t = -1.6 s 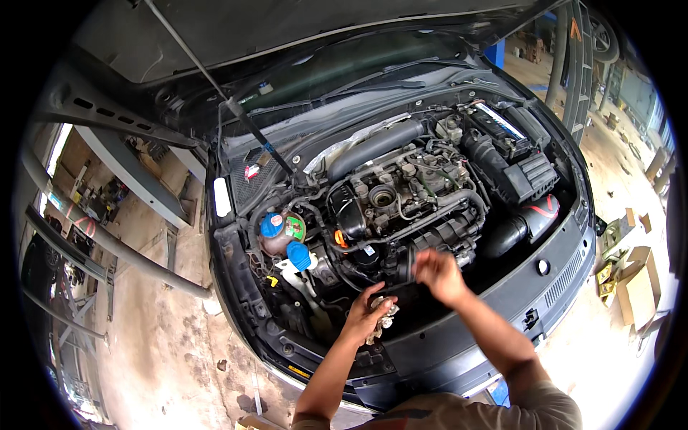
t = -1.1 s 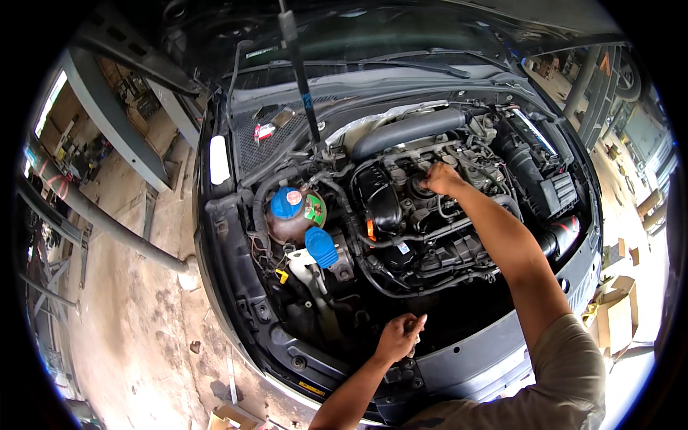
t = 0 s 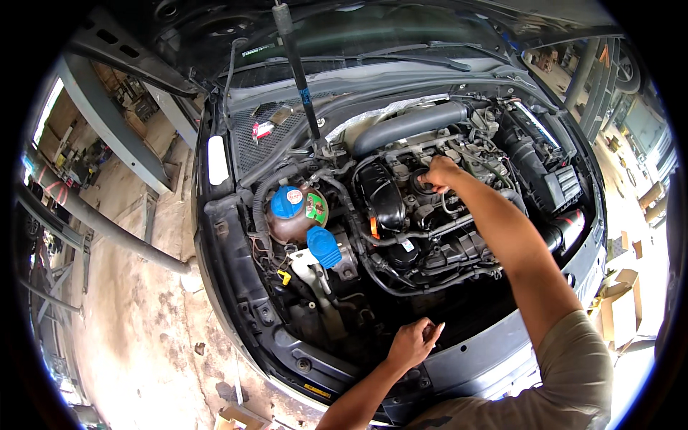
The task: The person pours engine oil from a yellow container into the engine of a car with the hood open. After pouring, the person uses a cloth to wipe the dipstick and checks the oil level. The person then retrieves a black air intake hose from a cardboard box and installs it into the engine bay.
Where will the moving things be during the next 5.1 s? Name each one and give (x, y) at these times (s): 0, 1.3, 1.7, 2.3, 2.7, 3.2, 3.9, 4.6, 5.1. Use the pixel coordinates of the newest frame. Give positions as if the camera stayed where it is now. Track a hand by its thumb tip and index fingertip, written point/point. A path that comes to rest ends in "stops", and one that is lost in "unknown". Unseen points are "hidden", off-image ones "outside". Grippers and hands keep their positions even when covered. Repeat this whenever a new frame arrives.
stained white cloth: hidden hidden hidden (416, 321) (482, 388) (436, 420) (493, 410) hidden hidden
left hand: (441, 325)/(430, 333) (449, 306)/(436, 309) (449, 311)/(438, 312) (422, 305)/(419, 313) (482, 396)/(484, 387) (440, 428)/(436, 415) (490, 420)/(492, 417) unknown
right hand: (417, 180)/(429, 182) (433, 171)/(428, 159) (427, 178)/(432, 172) (465, 305)/(462, 307) (478, 387)/(468, 381) (441, 412)/(423, 414) (496, 412)/(499, 405) outside outside

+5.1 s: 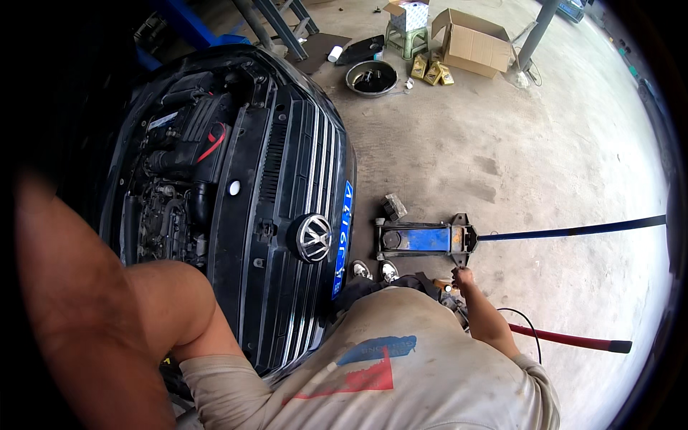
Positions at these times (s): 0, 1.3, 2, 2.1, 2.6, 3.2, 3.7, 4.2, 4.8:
right hand: (454, 270)/(453, 273) (401, 232)/(403, 231) (459, 255)/(459, 261) (450, 249)/(449, 254) (432, 245)/(433, 249) (429, 244)/(431, 250) (428, 233)/(430, 240) (441, 261)/(444, 266) (450, 244)/(449, 247)

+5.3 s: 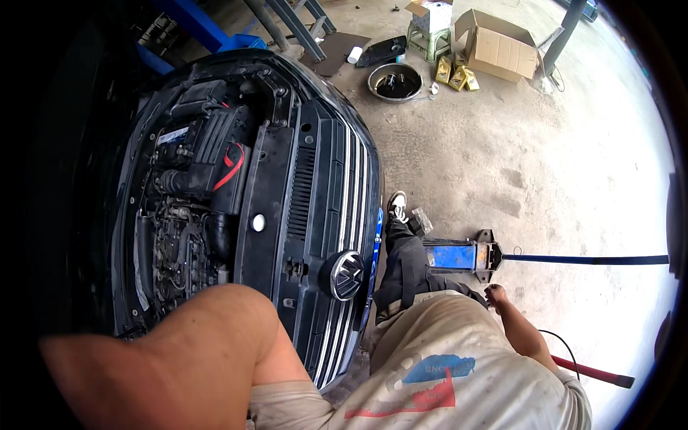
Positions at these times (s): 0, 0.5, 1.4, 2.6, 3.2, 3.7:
right hand: (486, 294)/(485, 298) (484, 201)/(483, 204) (351, 61)/(326, 49) (162, 203)/(161, 200) (156, 123)/(154, 131) (173, 123)/(166, 132)

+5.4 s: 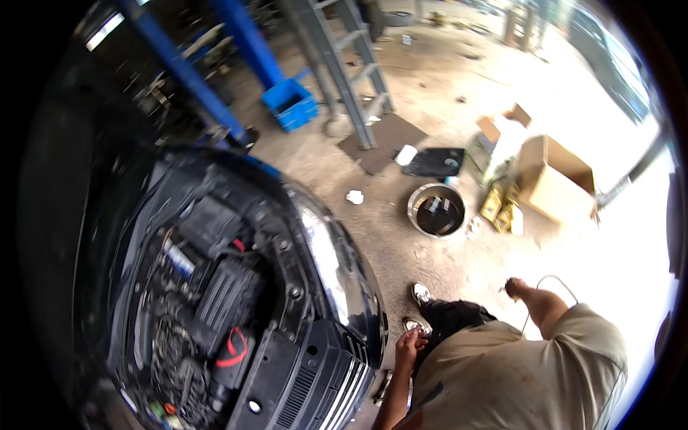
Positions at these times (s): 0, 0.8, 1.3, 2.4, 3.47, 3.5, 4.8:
stained white cloth: (505, 289) (497, 274) hidden (526, 211) (561, 209) (561, 212) hidden
left hand: (415, 332)/(420, 330) (440, 278)/(475, 274) (539, 257)/(541, 258) (523, 205)/(525, 208) (559, 207)/(560, 208) (558, 209)/(559, 211) (556, 260)/(556, 262)
right hand: (515, 299)/(505, 293) (505, 283)/(499, 268) (551, 260)/(547, 253) (593, 238)/(592, 242) (576, 208)/(576, 211) (577, 206)/(577, 209) (548, 196)/(548, 197)

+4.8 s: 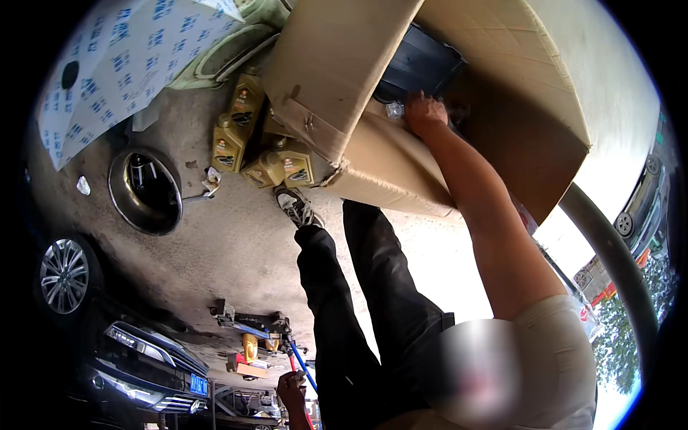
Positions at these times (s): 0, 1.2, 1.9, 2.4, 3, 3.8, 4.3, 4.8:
stained white cloth: hidden hidden hidden hidden (275, 379) outside outside outside
black air intake hose: hidden (385, 57) hidden hidden outside outside (175, 419) outside
black plastic cover: (417, 64) (457, 79) hidden hidden hidden hidden hidden hidden
left hand: (292, 377)/(294, 373) (282, 366)/(286, 361) (299, 350)/(301, 346) (270, 348)/(268, 343) (276, 382)/(273, 375) outside outside outside
right hand: (408, 106)/(413, 99) (436, 116)/(446, 116) (415, 65)/(419, 43) (518, 152)/(511, 117) outside outside outside/(169, 427) outside

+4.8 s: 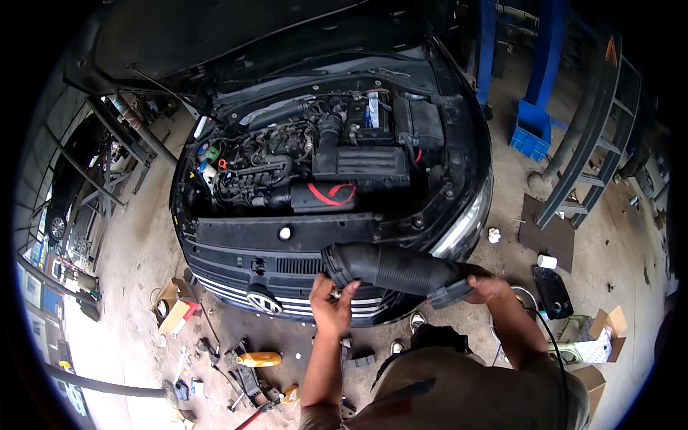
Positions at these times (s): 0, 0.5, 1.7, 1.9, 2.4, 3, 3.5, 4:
stained white cloth: (334, 293) (348, 252) hidden hidden hidden hidden hidden hidden
black air intake hose: (396, 269) (393, 246) (328, 98) (325, 99) (328, 101) stops
left hand: (358, 282)/(346, 284) (367, 242)/(351, 249) (426, 235)/(426, 228) (433, 244)/(434, 235) (433, 255)/(435, 244) (421, 247)/(424, 240) (414, 239)/(412, 230) (408, 231)/(413, 235)
right hand: (475, 280)/(433, 274) (438, 265)/(421, 248) (334, 88)/(334, 94) (331, 89)/(332, 94) (337, 92)/(337, 96) (338, 98)/(339, 102) stops

